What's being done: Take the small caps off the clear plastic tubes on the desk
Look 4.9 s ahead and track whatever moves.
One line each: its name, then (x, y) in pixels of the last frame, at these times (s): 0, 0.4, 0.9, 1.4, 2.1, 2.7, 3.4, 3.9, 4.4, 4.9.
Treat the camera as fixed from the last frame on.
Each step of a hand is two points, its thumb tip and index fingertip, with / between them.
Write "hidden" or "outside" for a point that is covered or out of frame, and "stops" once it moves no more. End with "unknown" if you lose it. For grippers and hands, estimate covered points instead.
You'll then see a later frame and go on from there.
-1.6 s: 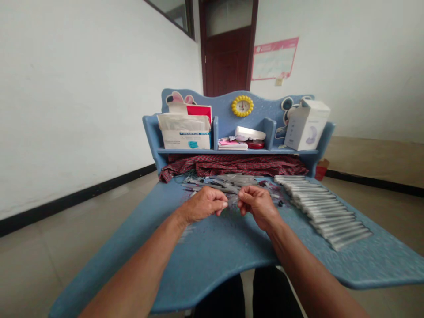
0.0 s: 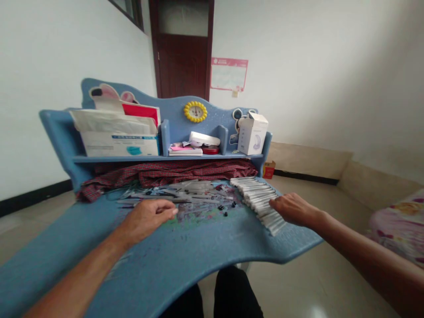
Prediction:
left hand: (178, 212)/(177, 213) (173, 210)/(172, 212) (163, 204)/(162, 208) (161, 206)/(161, 211) (175, 220)/(182, 212) (170, 217)/(174, 213) (169, 217)/(172, 215) (169, 218)/(172, 216) (169, 218)/(172, 216) (165, 218)/(168, 216)
right hand: (280, 205)/(276, 209) (283, 211)/(276, 215) (228, 210)/(228, 209) unknown

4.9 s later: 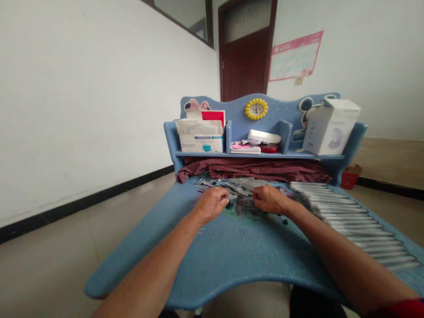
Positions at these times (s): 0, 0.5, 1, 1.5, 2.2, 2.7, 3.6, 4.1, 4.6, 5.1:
clear plastic pen tube: (229, 197) (223, 194) (213, 188) (216, 192) (220, 195) (231, 199) (236, 195) (240, 197) stops
left hand: (228, 201)/(230, 201) (223, 195)/(225, 195) (213, 193)/(214, 194) (216, 196)/(218, 197) (219, 200)/(221, 202) (231, 203)/(232, 204) (235, 196)/(235, 194) (237, 202)/(237, 199) (239, 204)/(238, 202) (238, 205)/(238, 203)
right hand: (258, 200)/(256, 203) (253, 199)/(253, 202) (261, 188)/(263, 192) (260, 190)/(262, 193) (261, 193)/(263, 196) (247, 197)/(249, 200) (281, 207)/(279, 208) (278, 210)/(278, 212) (253, 195)/(254, 194) (249, 197)/(250, 196)

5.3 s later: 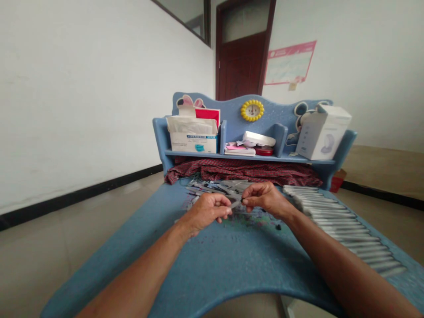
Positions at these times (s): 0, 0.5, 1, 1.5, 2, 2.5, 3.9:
left hand: (232, 212)/(232, 209) (232, 213)/(232, 211) (231, 215)/(231, 214) (232, 214)/(231, 214) (233, 216)/(232, 215) (232, 217)/(231, 217) (189, 202)/(189, 203)
right hand: (243, 202)/(244, 201) (241, 206)/(242, 205) (239, 206)/(242, 212) (240, 206)/(246, 212) (239, 208)/(246, 213) (239, 208)/(247, 214) (245, 209)/(251, 215)

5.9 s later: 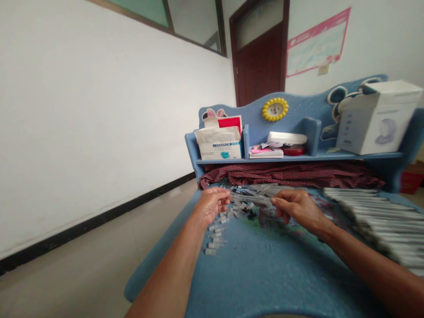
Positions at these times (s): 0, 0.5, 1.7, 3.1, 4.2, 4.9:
thin pen refill: hidden hidden hidden hidden (262, 196) (288, 208)
left hand: (231, 194)/(228, 193) (236, 196)/(234, 196) (245, 189)/(244, 192) (246, 195)/(244, 203) (246, 199)/(246, 204) (249, 202)/(248, 207)
right hand: (271, 200)/(278, 212) (268, 206)/(274, 216) (269, 199)/(268, 199) (299, 207)/(299, 209) (279, 194)/(282, 199) (309, 213)/(314, 223)

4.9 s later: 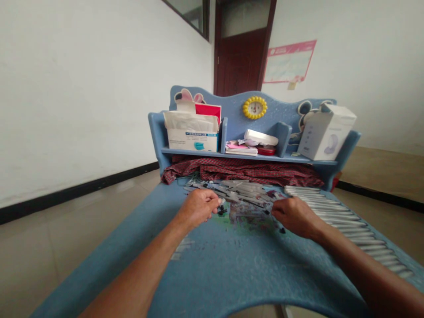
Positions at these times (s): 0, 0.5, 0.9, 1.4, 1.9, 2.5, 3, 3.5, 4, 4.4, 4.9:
clear plastic pen tube: (221, 201) (220, 202) (221, 202) (220, 202) (219, 203) (215, 200) (228, 196) (229, 199) (238, 211) (240, 214) (243, 225)
thin pen refill: (258, 207) (257, 208) (257, 207) (248, 204) (235, 199) (233, 200) hidden hidden hidden hidden hidden
small black cap: hidden hidden hidden hidden hidden hidden hidden hidden (252, 210) (253, 214) (254, 225)
left hand: (222, 201)/(220, 206) (221, 202)/(220, 207) (222, 203)/(220, 208) (222, 203)/(220, 208) (220, 203)/(219, 208) (214, 202)/(218, 202) (231, 203)/(233, 204) (231, 205)/(234, 206) (233, 218)/(238, 220) (232, 221)/(238, 225) (235, 228)/(239, 232)
right hand: (275, 210)/(278, 219) (276, 213)/(280, 223) (275, 213)/(278, 223) (263, 211)/(264, 218) (247, 203)/(247, 209) (245, 205)/(248, 213) (248, 193)/(246, 194) (271, 212)/(270, 213) (258, 217)/(257, 219) (259, 220)/(259, 223) (263, 231)/(259, 233)

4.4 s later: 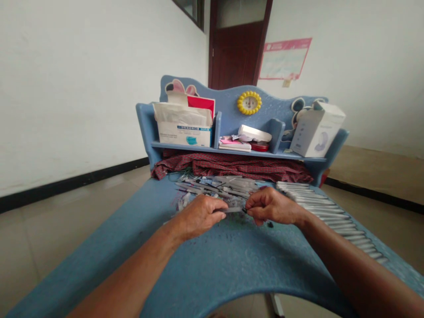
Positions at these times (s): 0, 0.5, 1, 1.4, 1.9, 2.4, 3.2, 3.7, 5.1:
clear plastic pen tube: (233, 209) (235, 220) (234, 217) (232, 210) (233, 211) (234, 214) (233, 214) (233, 213) (237, 221)
small black cap: (244, 209) (245, 220) (246, 217) (242, 208) (243, 208) hidden hidden hidden hidden
right hand: (250, 216)/(251, 218) (254, 226)/(250, 228) (252, 223)/(249, 224) (246, 210)/(245, 212) (245, 209)/(245, 214) (244, 211)/(249, 223) (243, 213)/(247, 220) (243, 214)/(247, 221) (242, 219)/(249, 231)

